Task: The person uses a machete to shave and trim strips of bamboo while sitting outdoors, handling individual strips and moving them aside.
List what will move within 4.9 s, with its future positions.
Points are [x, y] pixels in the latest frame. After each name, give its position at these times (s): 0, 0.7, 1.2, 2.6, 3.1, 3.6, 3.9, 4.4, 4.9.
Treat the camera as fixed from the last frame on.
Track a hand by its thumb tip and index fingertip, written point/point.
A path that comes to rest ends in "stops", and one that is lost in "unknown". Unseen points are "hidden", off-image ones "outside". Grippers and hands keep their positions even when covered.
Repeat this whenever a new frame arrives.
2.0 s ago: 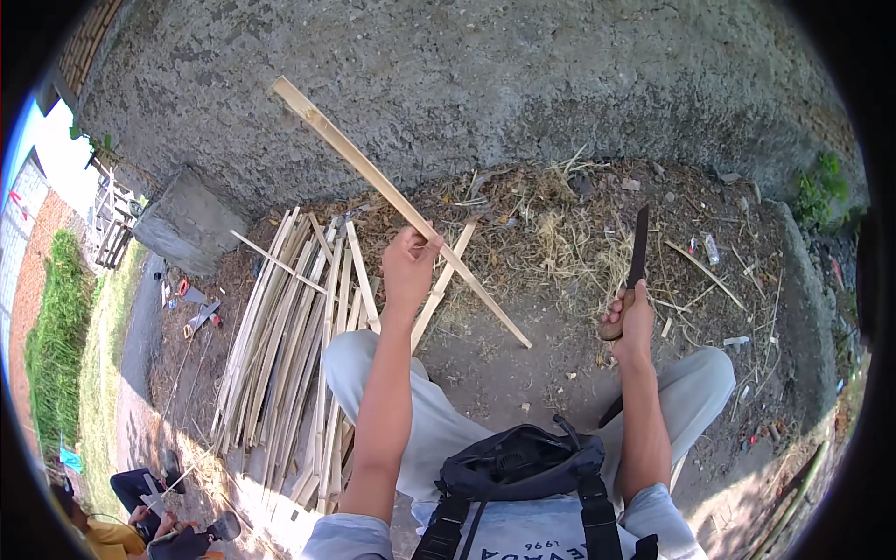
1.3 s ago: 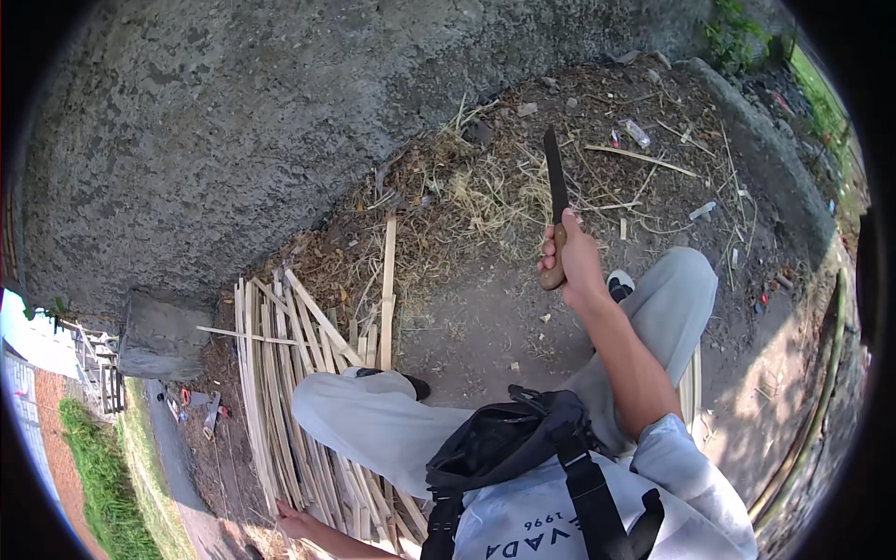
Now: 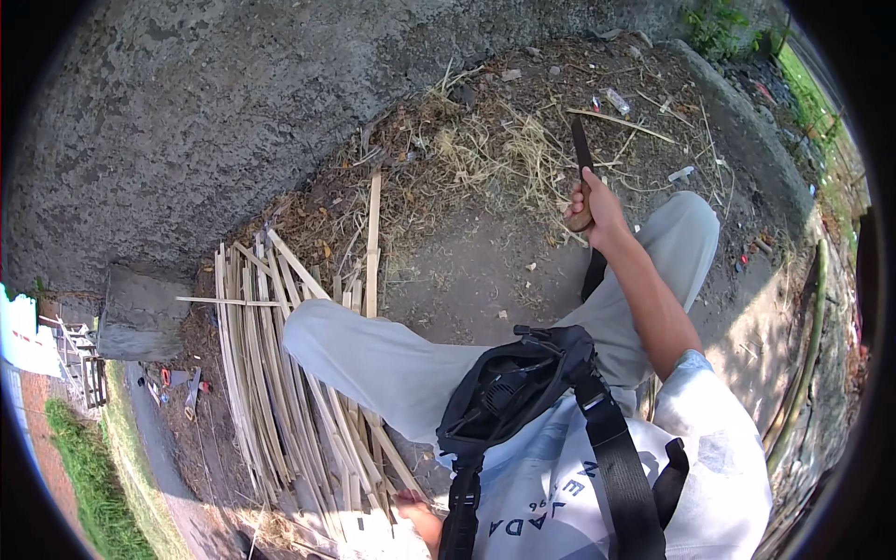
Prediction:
machete with wooden handle: [584, 168] [576, 177] [570, 177] [569, 204] [587, 192] [597, 191] [602, 197] [590, 195] [538, 190]
bamboo strip with one dark side: hidden hidden hidden [271, 394] [280, 380] [275, 380] [277, 375] [270, 381] [210, 399]
left hand: [391, 493]/[396, 489] [369, 448]/[350, 451] [365, 447]/[338, 449] [291, 427]/[286, 432] [286, 414]/[274, 417] [282, 412]/[269, 418] [289, 409]/[276, 412] [283, 418]/[276, 419] [204, 422]/[206, 427]
right hand: [585, 165]/[578, 184] [575, 171]/[574, 188] [573, 173]/[572, 190] [577, 210]/[583, 227] [590, 205]/[597, 225] [600, 207]/[609, 225] [605, 214]/[616, 232] [596, 211]/[610, 229] [549, 210]/[563, 229]

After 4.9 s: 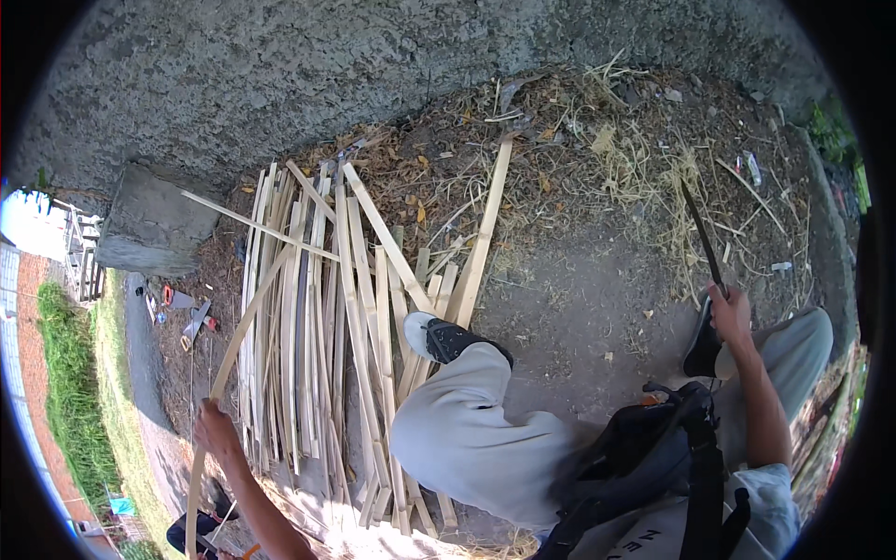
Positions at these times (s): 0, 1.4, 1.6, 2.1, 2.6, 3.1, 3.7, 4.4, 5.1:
machete with wooden handle: [708, 252] [780, 236] [776, 232] [775, 235] [779, 237] [759, 240] [758, 238] [755, 240] [717, 244]
bamboo strip with one dark side: [223, 372] [508, 169] [511, 159] [535, 121] [682, 113] [556, 129] [573, 137] [604, 113] [714, 73]
left hand: [210, 401]/[211, 407] [529, 135]/[495, 101] [547, 139]/[525, 108] [597, 121]/[603, 110] unknown
right hand: [713, 279]/[715, 302] [768, 236]/[763, 256] [763, 234]/[760, 254] [762, 236]/[758, 254] [766, 239]/[762, 260] [748, 235]/[744, 258] [747, 236]/[742, 258] [746, 234]/[740, 257] [729, 279]/[717, 275]

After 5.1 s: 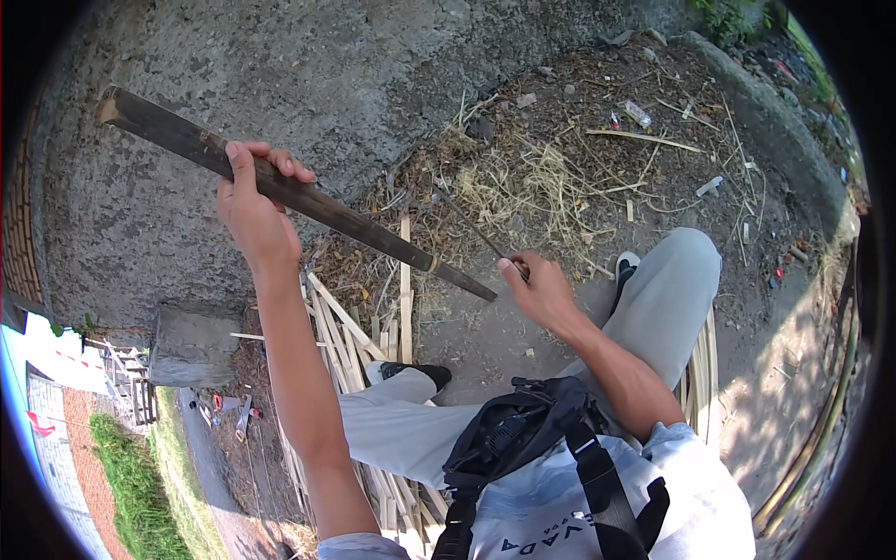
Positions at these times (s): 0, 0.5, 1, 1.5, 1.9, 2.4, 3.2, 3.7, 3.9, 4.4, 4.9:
machete with wooden handle: [486, 239] [399, 230] [425, 244] [427, 253] [408, 251] [443, 281] [418, 315] [386, 281] [366, 271] [412, 289] [449, 345]
bamboo strip with one dark side: [311, 202] [301, 203] [306, 195] [302, 210] [307, 227] [295, 267] [289, 296] [271, 280] [276, 259] [286, 274] [291, 286]
left hand: [226, 145]/[259, 146] [226, 147]/[259, 154] [244, 120]/[276, 148] [229, 138]/[261, 164] [214, 159]/[246, 180] [185, 214]/[217, 231] [175, 262]/[202, 282] [191, 233]/[216, 261] [210, 198]/[236, 232] [197, 214]/[224, 244] [194, 236]/[218, 261]
right hand: [504, 260]/[513, 259] [452, 254]/[446, 249] [453, 257]/[451, 281] [463, 269]/[458, 294] [447, 272]/[451, 294] [461, 293]/[472, 311] [452, 327]/[454, 333] [419, 282]/[420, 285] [406, 291]/[405, 286] [454, 310]/[457, 313] [471, 352]/[479, 353]

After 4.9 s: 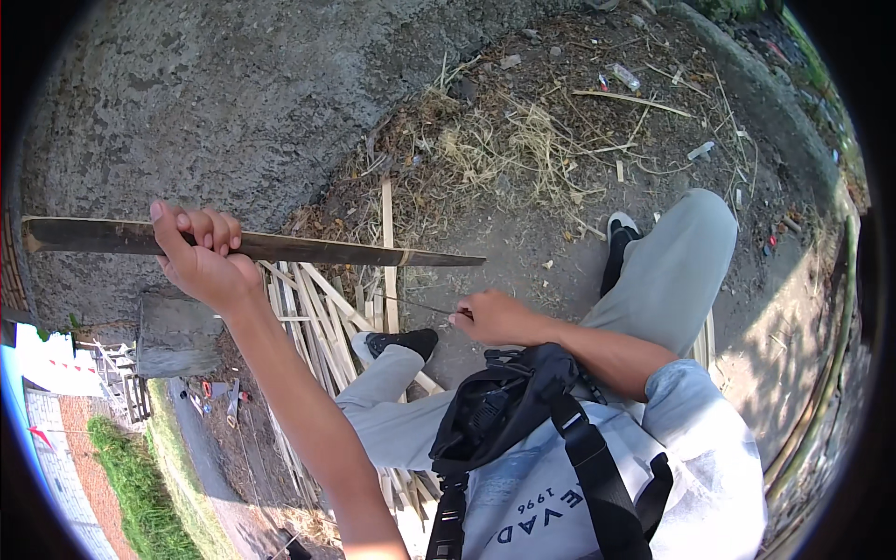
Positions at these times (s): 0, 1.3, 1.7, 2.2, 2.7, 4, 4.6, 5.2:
machete with wooden handle: [437, 309] [511, 261] [498, 218] [406, 223] [397, 229] [431, 242] [420, 259] [458, 276]
bamboo strip with one dark side: [260, 246] [268, 232] [265, 230] [268, 196] [276, 223] [281, 236] [254, 277] [260, 299]
left hand: [155, 200]/[181, 225] [161, 181]/[193, 204] [164, 174]/[197, 202] [190, 125]/[220, 157] [175, 155]/[200, 187] [173, 173]/[196, 199] [144, 246]/[171, 264] [148, 279]/[175, 296]
right hand: [460, 315]/[469, 317] [547, 259]/[542, 255] [508, 229]/[511, 218] [445, 238]/[445, 261] [432, 242]/[437, 269] [451, 246]/[467, 271] [444, 270]/[461, 292] [475, 281]/[489, 296]

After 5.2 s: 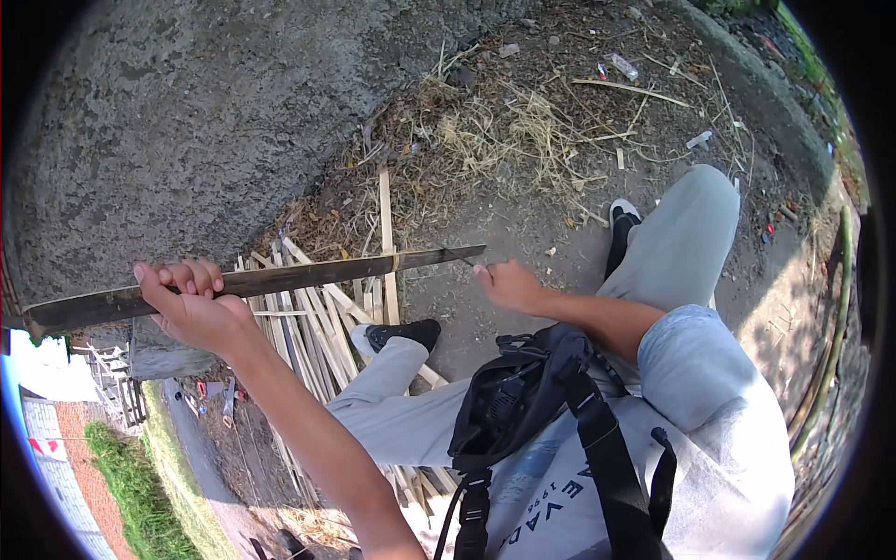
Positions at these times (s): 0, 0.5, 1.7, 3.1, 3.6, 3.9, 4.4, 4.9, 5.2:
machete with wooden handle: [466, 260] [405, 227] [461, 247] [435, 250] [462, 266] [461, 265] [420, 249] [454, 257] [434, 249]
bamboo strip with one dark side: [263, 281] [251, 265] [271, 237] [260, 237] [267, 244] [267, 248] [276, 233] [283, 236] [277, 248]
left hand: [137, 260]/[167, 279] [142, 232]/[172, 256] [149, 186]/[184, 212] [147, 201]/[171, 210] [141, 216]/[163, 223] [146, 215]/[168, 246] [158, 197]/[171, 225] [161, 198]/[169, 225] [155, 230]/[164, 249]
right hand: [484, 266]/[497, 282] [448, 238]/[464, 257] [479, 253]/[494, 274] [454, 255]/[474, 268] [463, 276]/[493, 293] [463, 282]/[489, 293] [444, 264]/[459, 288] [456, 262]/[471, 283] [454, 258]/[472, 290]

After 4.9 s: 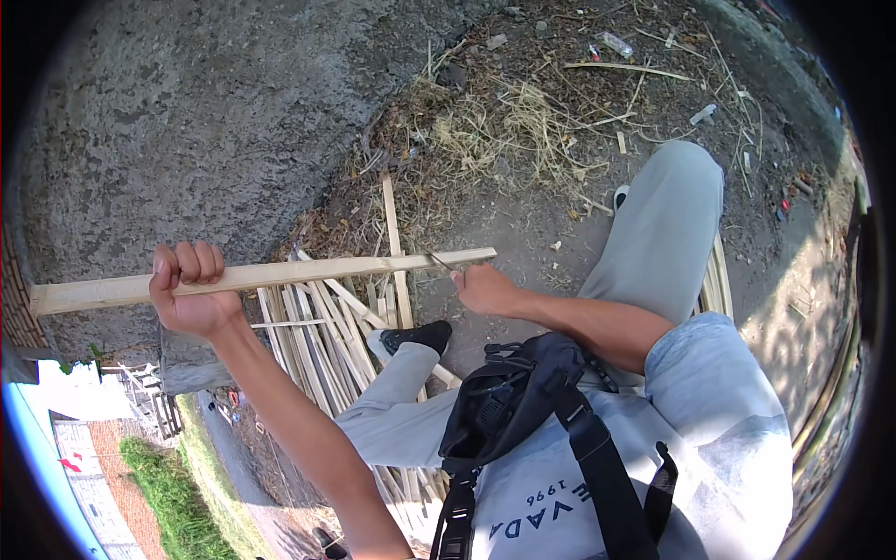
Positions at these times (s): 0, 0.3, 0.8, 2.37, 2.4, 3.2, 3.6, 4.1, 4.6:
machete with wooden handle: [445, 266] [424, 261] [441, 260] [439, 249] [439, 248] [445, 252] [449, 255] [448, 256] [444, 249]
bamboo strip with one dark side: [269, 274] [265, 285] [258, 286] [258, 275] [259, 275] [263, 264] [265, 258] stops
left hand: [160, 259]/[172, 278] [160, 287]/[170, 298] [177, 298]/[179, 300] [142, 304]/[187, 269] [142, 305]/[188, 270] [146, 289]/[196, 256] [144, 281]/[193, 247] [143, 278]/[193, 244] [142, 273]/[197, 237]
right hand: [446, 272]/[465, 289] [443, 268]/[466, 297] [441, 263]/[460, 282] [445, 266]/[459, 278] [449, 266]/[463, 278] [453, 281]/[469, 284] [453, 281]/[468, 282] [456, 285]/[468, 281] [459, 286]/[467, 278]

